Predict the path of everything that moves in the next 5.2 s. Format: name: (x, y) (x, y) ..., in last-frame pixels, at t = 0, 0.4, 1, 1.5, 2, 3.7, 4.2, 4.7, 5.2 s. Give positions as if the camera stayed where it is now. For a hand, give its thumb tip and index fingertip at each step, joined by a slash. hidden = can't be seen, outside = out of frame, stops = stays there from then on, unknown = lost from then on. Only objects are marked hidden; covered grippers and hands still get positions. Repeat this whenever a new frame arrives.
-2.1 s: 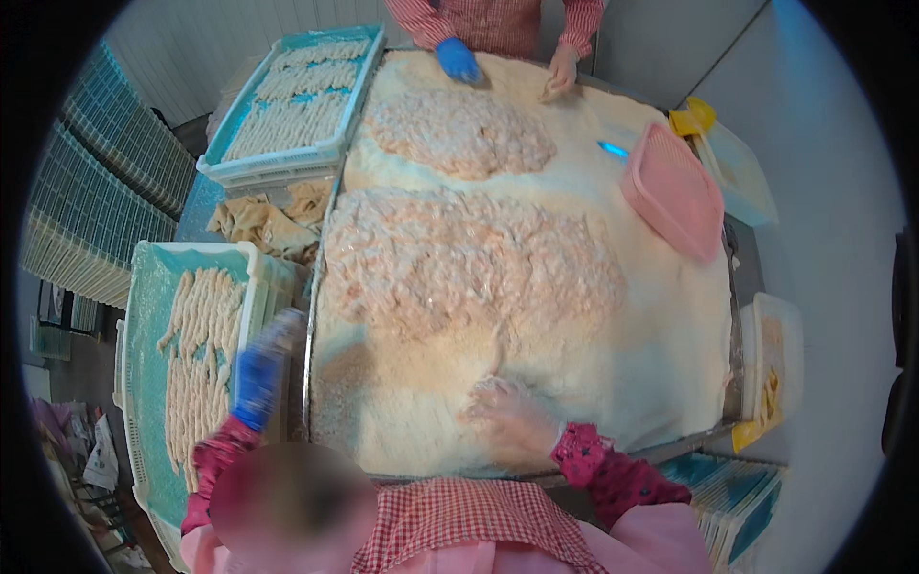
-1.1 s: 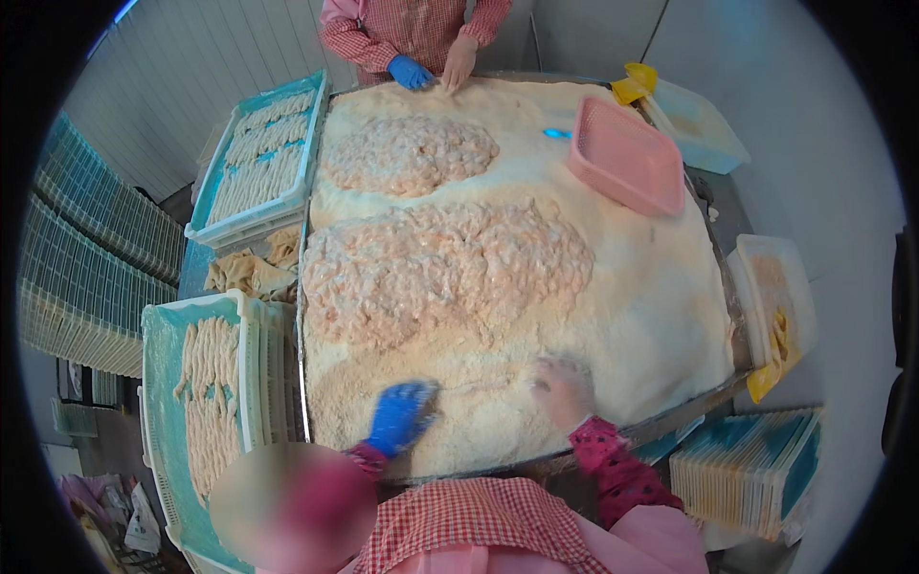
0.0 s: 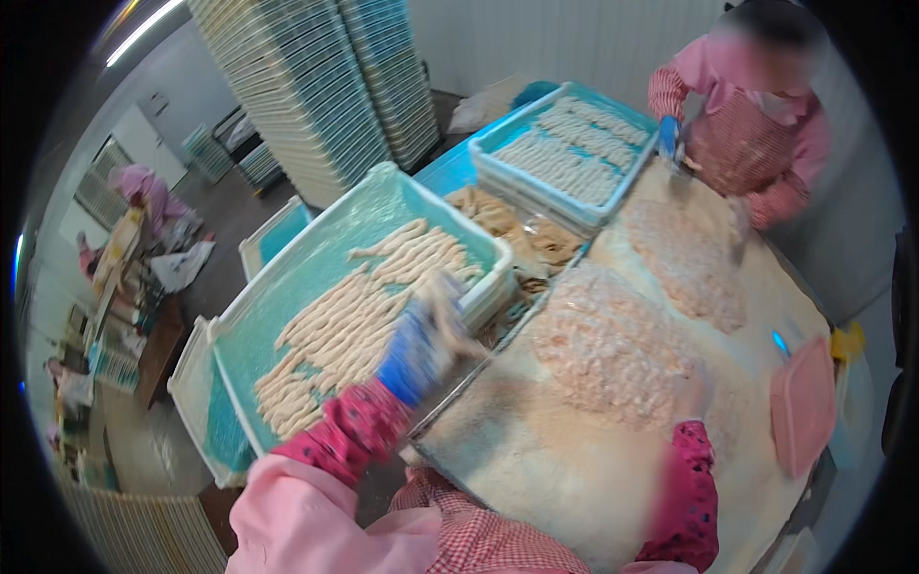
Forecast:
flour-coated meat strip: (449, 324) (309, 305) hidden hidden hidden hidden hidden hidden hidden
flour-coated meat strip: hidden hidden (571, 486) (586, 494) (602, 488) hidden (551, 443) (290, 309) (274, 325)
left hand: (419, 292)/(441, 275) (307, 277)/(317, 273) (509, 446)/(519, 420) (548, 492)/(572, 473) (554, 485)/(582, 467) (564, 474)/(577, 458) (538, 406)/(563, 403) (285, 269)/(298, 268) (272, 289)/(279, 288)
right hand: (681, 373)/(689, 364) (679, 374)/(687, 366) (588, 520)/(604, 504) (610, 525)/(640, 501) (631, 509)/(645, 502) (573, 476)/(601, 450) (604, 482)/(619, 464) (597, 494)/(607, 476) (638, 493)/(652, 476)

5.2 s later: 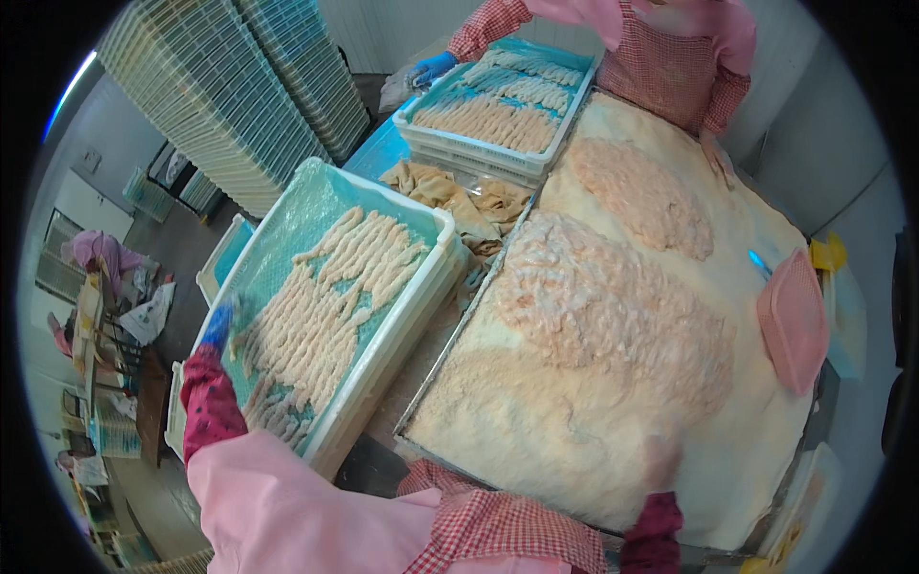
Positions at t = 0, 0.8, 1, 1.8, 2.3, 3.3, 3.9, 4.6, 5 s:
flour-coated meat strip: (567, 412) (585, 418) (589, 419) (518, 387) (311, 241) hidden hidden hidden hidden
flour-coated meat strip: hidden hidden hidden hidden hidden (585, 427) (532, 416) (539, 422) (538, 423)
left hand: (237, 303)/(244, 300) (528, 428)/(552, 411) (574, 421)/(581, 403) (493, 336)/(521, 336) (307, 221)/(312, 219) (580, 434)/(590, 423) (537, 392)/(550, 389) (535, 390)/(558, 396) (533, 396)/(557, 401)
right hand: (645, 442)/(656, 423) (616, 471)/(621, 449) (641, 457)/(648, 437) (591, 466)/(603, 442) (636, 477)/(651, 453) (632, 466)/(638, 451) (621, 452)/(625, 439) (652, 445)/(656, 438) (645, 458)/(651, 442)

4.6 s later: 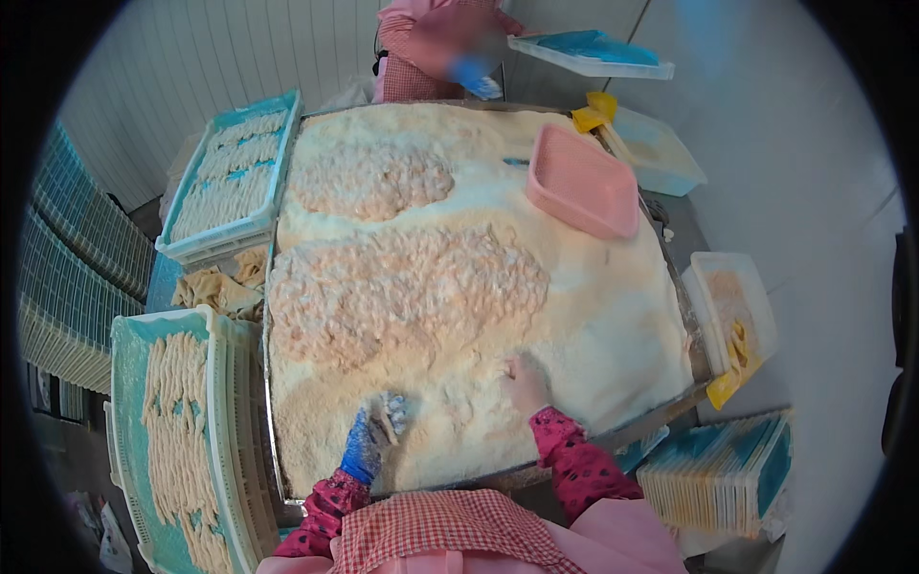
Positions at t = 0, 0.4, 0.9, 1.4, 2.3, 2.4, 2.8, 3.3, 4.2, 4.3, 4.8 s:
flour-coated meat strip: (386, 422) (384, 423) (421, 403) (415, 406) (403, 414) (318, 441) (195, 550) hidden hidden hidden hidden
flour-coated meat strip: hidden hidden hidden hidden hidden hidden hidden hidden (362, 417) (351, 414) (383, 416)
left hand: (360, 398)/(388, 391) (362, 405)/(387, 395) (397, 382)/(423, 372) (411, 386)/(419, 373) (371, 394)/(401, 384) (280, 431)/(304, 409) (168, 548)/(172, 536) (277, 435)/(275, 415) (361, 431)/(355, 409) (360, 423)/(351, 399) (411, 427)/(415, 411)
right hand: (510, 374)/(510, 366) (512, 388)/(507, 372) (440, 399)/(432, 394) (428, 382)/(428, 352) (406, 424)/(388, 371) (431, 385)/(423, 341) (523, 356)/(524, 337) (504, 381)/(499, 370) (430, 422)/(422, 412) (479, 384)/(478, 377) (463, 409)/(455, 392)

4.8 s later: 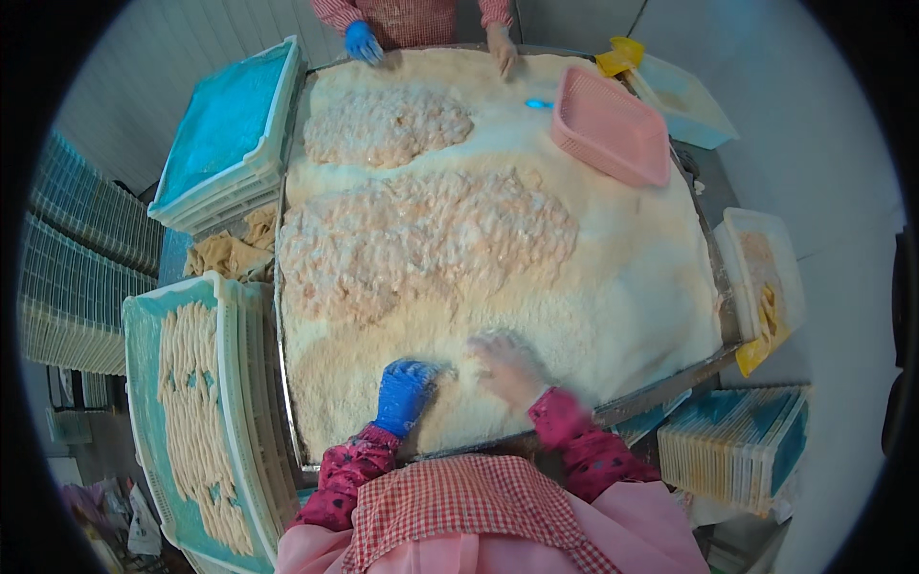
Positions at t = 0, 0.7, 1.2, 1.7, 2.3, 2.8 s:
flour-coated meat strip: (401, 374) (445, 372) (408, 347) (424, 372) (431, 377) (367, 374)
left hand: (431, 385)/(434, 367) (426, 389)/(425, 373) (410, 359)/(409, 345) (401, 362)/(419, 348) (424, 381)/(428, 350) (337, 355)/(366, 343)
right hand: (484, 364)/(476, 346) (470, 365)/(460, 352) (496, 340)/(490, 321) (479, 366)/(472, 357) (426, 356)/(418, 323) (419, 333)/(417, 298)

